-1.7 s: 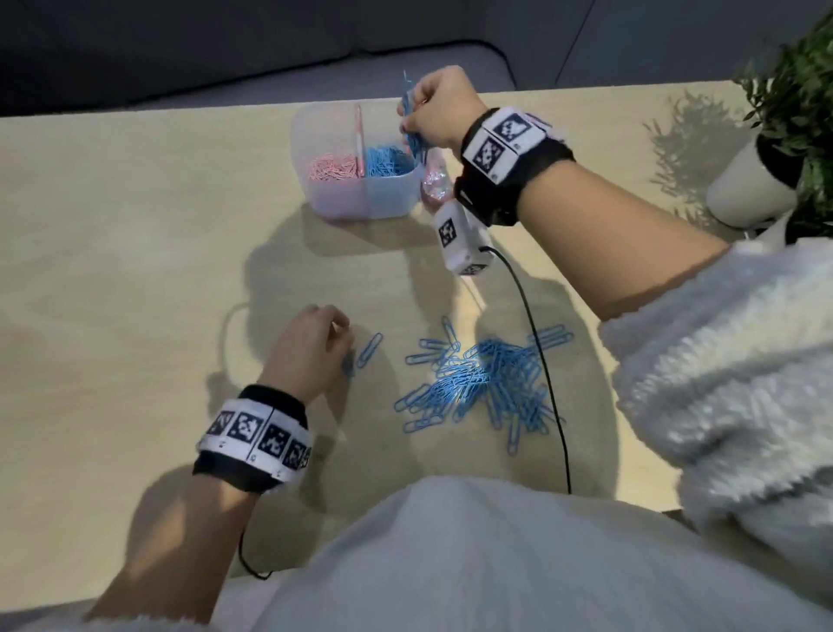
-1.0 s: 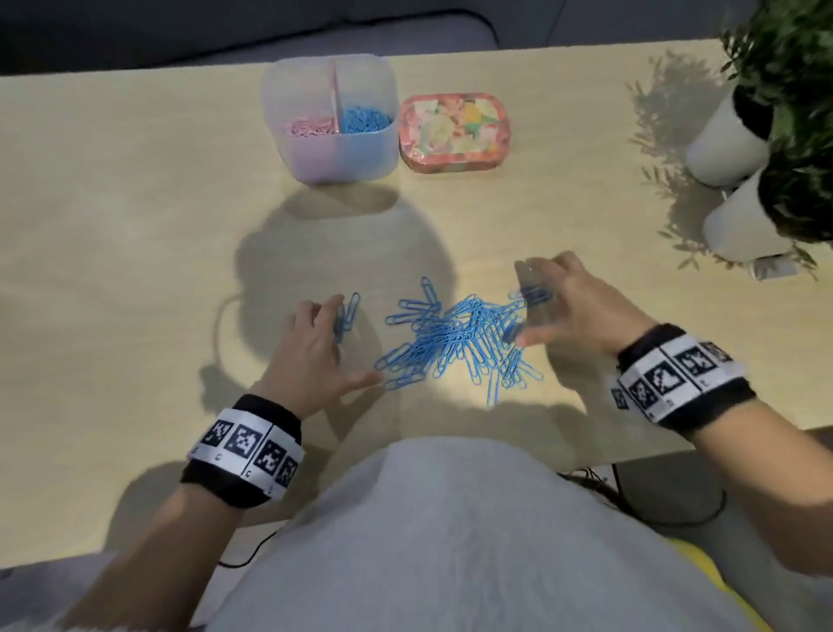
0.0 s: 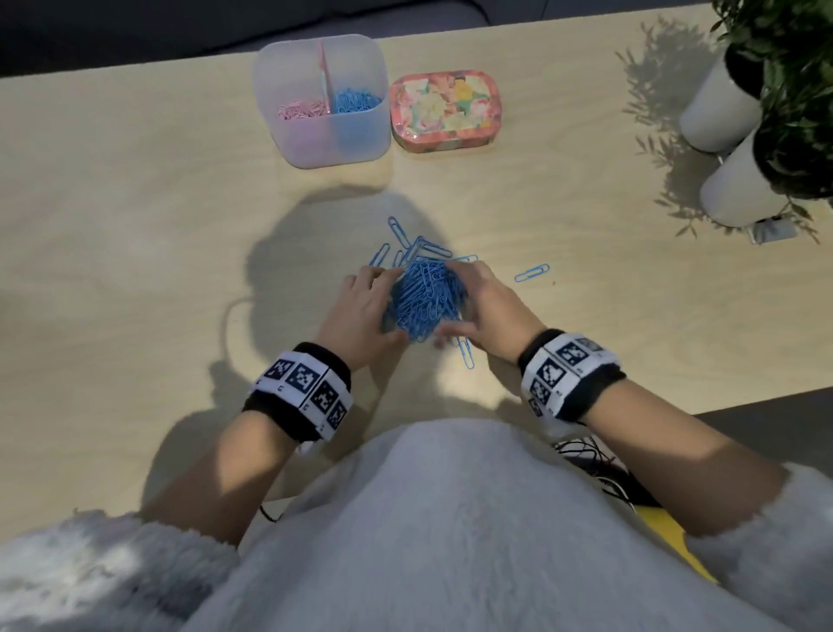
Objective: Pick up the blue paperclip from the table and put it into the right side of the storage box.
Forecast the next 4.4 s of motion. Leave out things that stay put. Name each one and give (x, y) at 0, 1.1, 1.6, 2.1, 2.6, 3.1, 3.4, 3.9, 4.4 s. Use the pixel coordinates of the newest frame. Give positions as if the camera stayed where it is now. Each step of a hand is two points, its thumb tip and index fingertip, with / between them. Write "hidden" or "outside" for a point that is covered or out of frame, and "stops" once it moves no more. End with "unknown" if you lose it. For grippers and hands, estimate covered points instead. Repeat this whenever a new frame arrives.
pile of blue paperclips: (426, 296) (418, 277) (420, 294) (420, 294) (420, 294) (420, 294) (420, 294) (400, 302) (411, 307)
bunch of blue paperclips: hidden (432, 264) (431, 175) (349, 95) hidden hidden hidden hidden hidden
bunch of blue paperclips: hidden (400, 277) (364, 273) (358, 270) (361, 138) hidden hidden hidden hidden
left hand: (410, 336)/(397, 269) (398, 287)/(410, 267) (359, 282)/(366, 264) (355, 275)/(363, 258) (363, 135)/(360, 117) (364, 74)/(351, 63) (309, 130)/(324, 141) (382, 319)/(375, 282) (376, 323)/(381, 293)
right hand: (434, 334)/(448, 267) (424, 284)/(421, 266) (431, 187)/(432, 166) (347, 102)/(353, 72) (429, 142)/(423, 152) (474, 238)/(464, 239) (463, 234)/(458, 227) (402, 281)/(394, 274) (449, 357)/(457, 290)

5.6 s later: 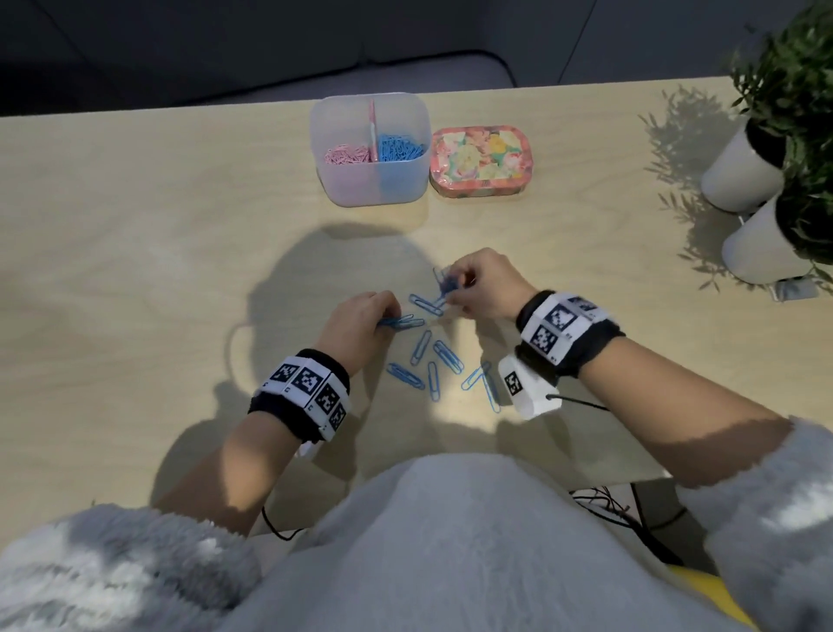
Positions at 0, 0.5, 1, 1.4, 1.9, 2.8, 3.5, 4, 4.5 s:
pile of blue paperclips: (436, 361) (436, 361) (436, 361) (436, 361) (436, 361) (438, 343) (456, 333) (443, 171) hidden
small bunch of blue paperclips: (448, 285) (397, 124) hidden hidden hidden hidden hidden hidden hidden
small bunch of blue paperclips: (401, 322) (394, 321) (404, 172) hidden hidden hidden hidden hidden hidden
left hand: (388, 325)/(394, 314) (388, 326)/(394, 315) (406, 179)/(404, 163) (421, 141)/(409, 125) (442, 297)/(425, 276) (422, 347)/(441, 321) (406, 331)/(409, 332) (403, 333)/(403, 326) (400, 327)/(405, 321)
right hand: (452, 300)/(452, 300) (411, 121)/(397, 125) (492, 153)/(464, 154) (523, 351)/(541, 346) (487, 396)/(482, 368) (444, 358)/(446, 331) (476, 336)/(469, 336) (436, 160)/(441, 152) (420, 101)/(424, 115)

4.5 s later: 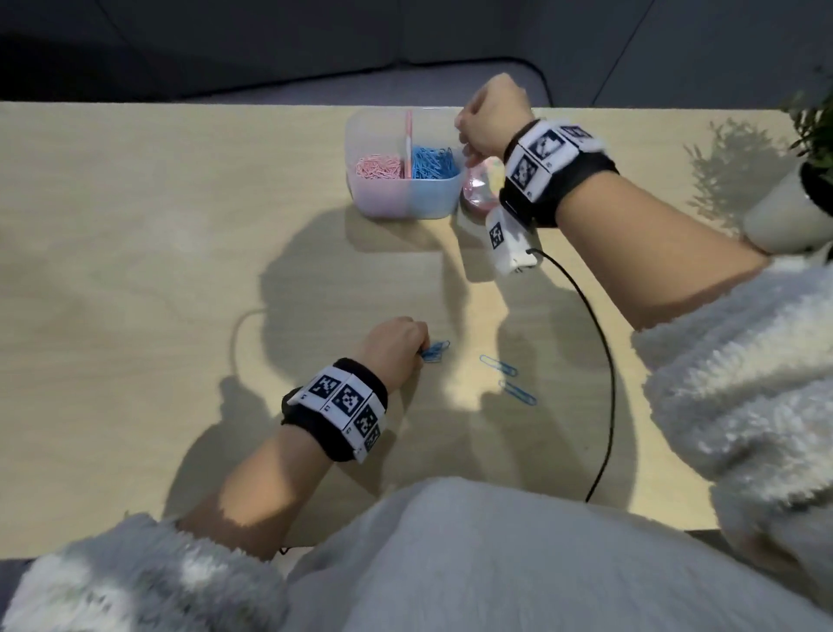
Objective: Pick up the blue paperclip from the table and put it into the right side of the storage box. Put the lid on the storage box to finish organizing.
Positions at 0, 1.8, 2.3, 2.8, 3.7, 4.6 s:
translucent divided storage box: (406, 163) (406, 163) (403, 172) (426, 256) (424, 292) (425, 292)
pink floral lid: (482, 186) (482, 186) (513, 179) (552, 263) (443, 256) (426, 263)
left hand: (418, 348)/(423, 341) (326, 151)/(344, 132) (363, 186)/(355, 177) (379, 300)/(359, 249) (385, 287)/(370, 253) (369, 228)/(382, 229)
right hand: (460, 120)/(462, 133) (465, 150)/(465, 147) (524, 194)/(521, 180) (552, 264)/(600, 245) (469, 218)/(480, 206) (485, 221)/(469, 235)

